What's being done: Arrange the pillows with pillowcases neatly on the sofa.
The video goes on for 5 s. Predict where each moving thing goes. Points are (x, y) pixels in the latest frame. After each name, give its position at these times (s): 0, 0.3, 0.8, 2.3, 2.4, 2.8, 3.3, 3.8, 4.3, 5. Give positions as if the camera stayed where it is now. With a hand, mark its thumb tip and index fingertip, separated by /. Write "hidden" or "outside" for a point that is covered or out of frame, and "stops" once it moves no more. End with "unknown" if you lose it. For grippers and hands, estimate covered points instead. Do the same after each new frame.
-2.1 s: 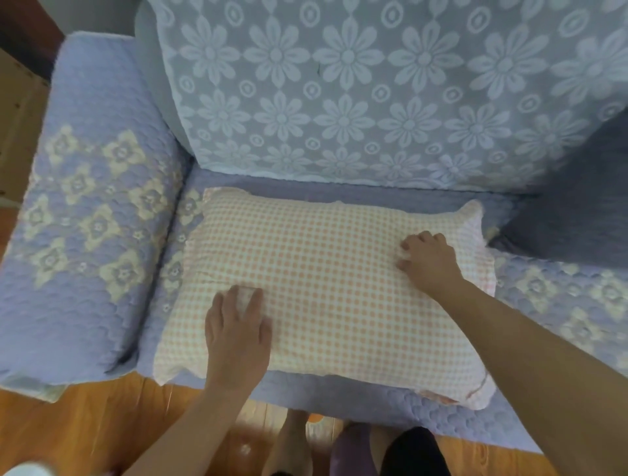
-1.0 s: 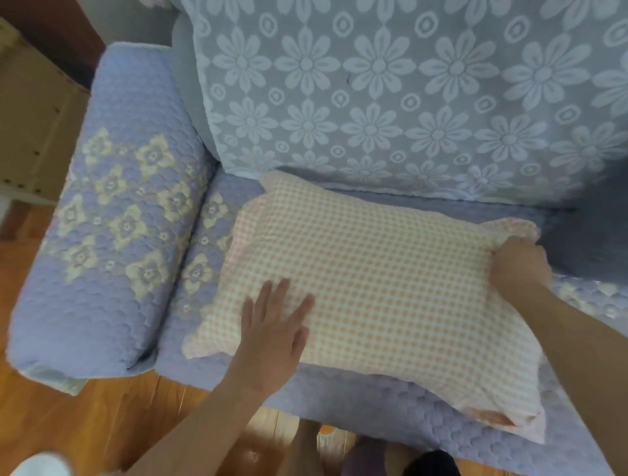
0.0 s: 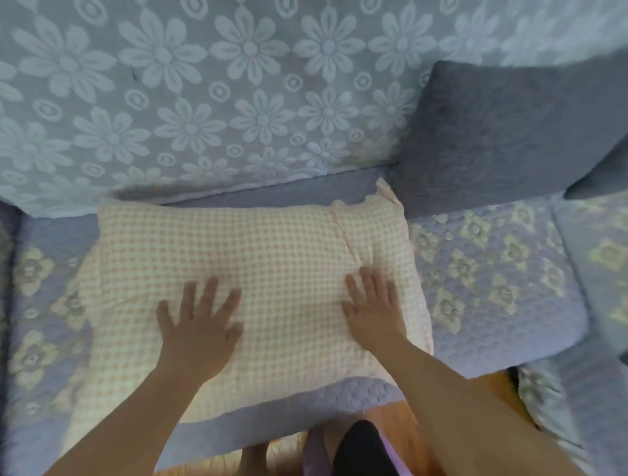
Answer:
pink checkered pillow: (255, 304) (259, 298) (247, 304) (245, 303) (240, 303) (219, 308) (209, 306) (199, 317) (202, 319) (198, 312)
left hand: (234, 317)/(230, 286) (226, 297)/(216, 277) (260, 300)/(243, 271) (89, 252)/(105, 268) (50, 262)/(58, 270) (18, 277)/(38, 287) outside/(2, 376) (30, 359)/(44, 356) (18, 371)/(23, 386) outside
right hand: (349, 293)/(357, 267) (422, 317)/(424, 323) (431, 280)/(431, 274) (263, 289)/(278, 259) (267, 288)/(285, 263) (247, 276)/(264, 247) outside (123, 334)/(136, 335) (153, 372)/(159, 359) (181, 396)/(199, 396)

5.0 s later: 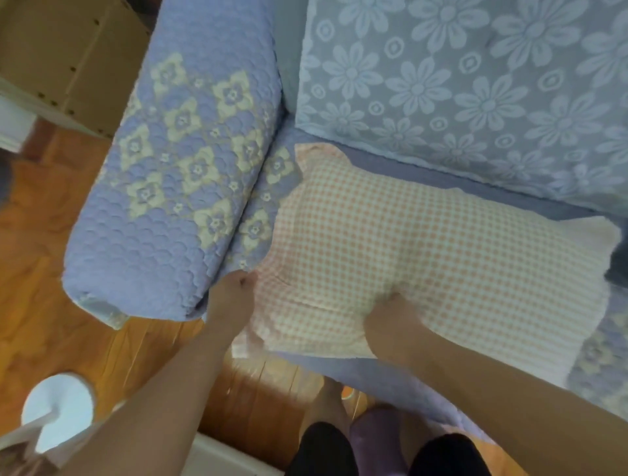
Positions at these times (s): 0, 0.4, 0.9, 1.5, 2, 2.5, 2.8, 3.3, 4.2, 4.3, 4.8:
pink checkered pillow: (427, 273) (411, 278) (389, 280) (365, 282) (409, 318) (386, 298) (396, 322) (385, 352) (396, 328) (397, 313) (410, 311)
left hand: (250, 280)/(247, 300) (360, 260)/(357, 231) (456, 258)/(449, 212) (465, 271)/(463, 239) (479, 310)/(475, 271) (472, 316)/(476, 281) (497, 302)/(498, 270) (456, 369)/(447, 333) (455, 323)/(442, 289) (470, 296)/(458, 263) (430, 289)/(419, 253)
right hand: (379, 330)/(387, 337) (367, 252)/(358, 225) (452, 229)/(449, 198) (596, 306)/(567, 318) outside (537, 303)/(556, 284) (513, 364)/(516, 346) (489, 352)/(498, 337) (530, 362)/(551, 355) (530, 327)/(553, 317) (599, 357)/outside

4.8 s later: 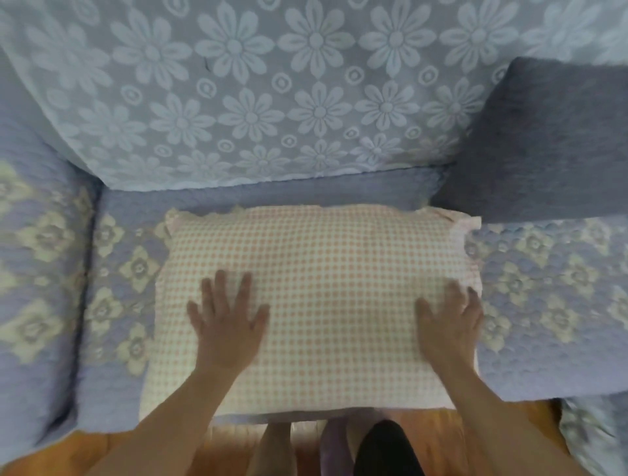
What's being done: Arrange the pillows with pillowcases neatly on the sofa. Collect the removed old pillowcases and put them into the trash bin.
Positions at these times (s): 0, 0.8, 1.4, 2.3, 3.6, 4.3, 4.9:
pink checkered pillow: (316, 309) (290, 186) (402, 211) stops
left hand: (261, 303)/(241, 272) (127, 178)/(80, 173) (276, 206)/(272, 207) outside outside outside outside
right hand: (421, 300)/(452, 284) (451, 147)/(475, 139) (436, 188)/(428, 183) outside outside outside outside

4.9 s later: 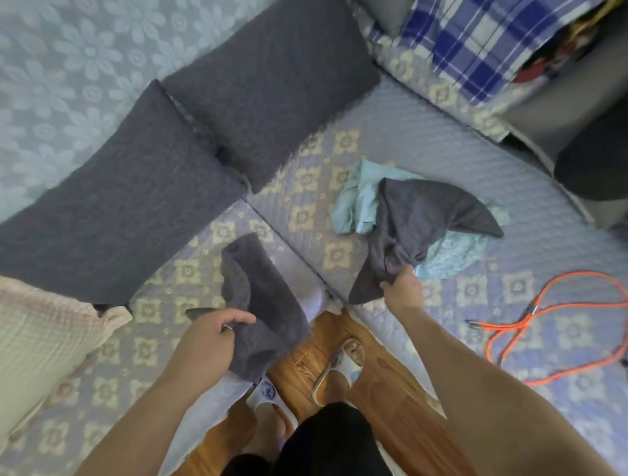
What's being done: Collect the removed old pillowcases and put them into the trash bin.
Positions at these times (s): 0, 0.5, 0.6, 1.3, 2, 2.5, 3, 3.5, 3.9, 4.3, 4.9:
dark gray pillowcase: (260, 309) (310, 294) (319, 277) (309, 238) (118, 409) hidden hidden hidden hidden hidden hidden
dark gray pillowcase: (414, 226) (471, 287) (361, 321) (323, 298) (248, 353) outside hidden hidden hidden hidden hidden
light teal pillowcase: (361, 201) (361, 201) (361, 201) (418, 216) (346, 257) outside outside hidden hidden hidden hidden
left hand: (222, 327)/(257, 316) (384, 347)/(370, 307) (337, 320)/(344, 318) (253, 295)/(269, 268) (144, 309)/(151, 303) outside unknown
right hand: (385, 284)/(395, 275) (382, 243)/(367, 268) (381, 240)/(366, 263) (363, 246)/(359, 225) (363, 250)/(331, 238) unknown

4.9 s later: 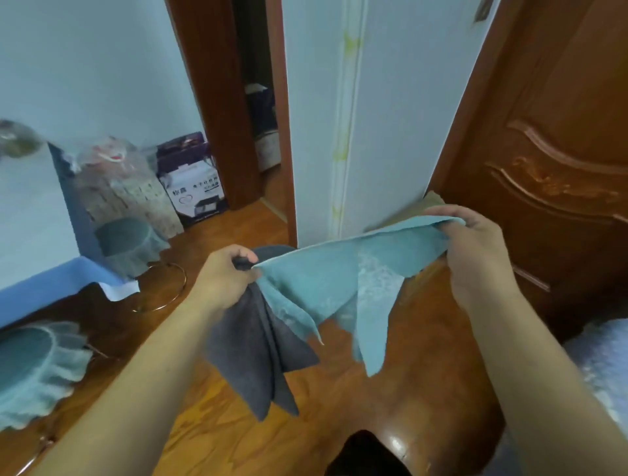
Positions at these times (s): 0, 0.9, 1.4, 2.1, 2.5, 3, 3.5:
dark gray pillowcase: (245, 343) (171, 173) (150, 157) (139, 147) (157, 142) (138, 142) (147, 134)
dark gray pillowcase: (285, 339) (193, 156) (168, 147) (158, 141) (196, 158) (219, 193) (175, 167)
light teal pillowcase: (353, 280) (219, 124) (215, 174) (177, 169) (153, 166) (153, 166) hidden
left hand: (258, 269)/(257, 263) (162, 119)/(166, 113) (153, 122)/(156, 117) (173, 105)/(178, 104) (157, 101)/(163, 98) (157, 110)/(161, 107) (165, 112)/(178, 109)
right hand: (446, 219)/(424, 208) (261, 87)/(250, 83) (247, 152)/(245, 148) (169, 121)/(175, 120) (220, 127)/(215, 128) (247, 163)/(247, 167) (182, 147)/(194, 131)

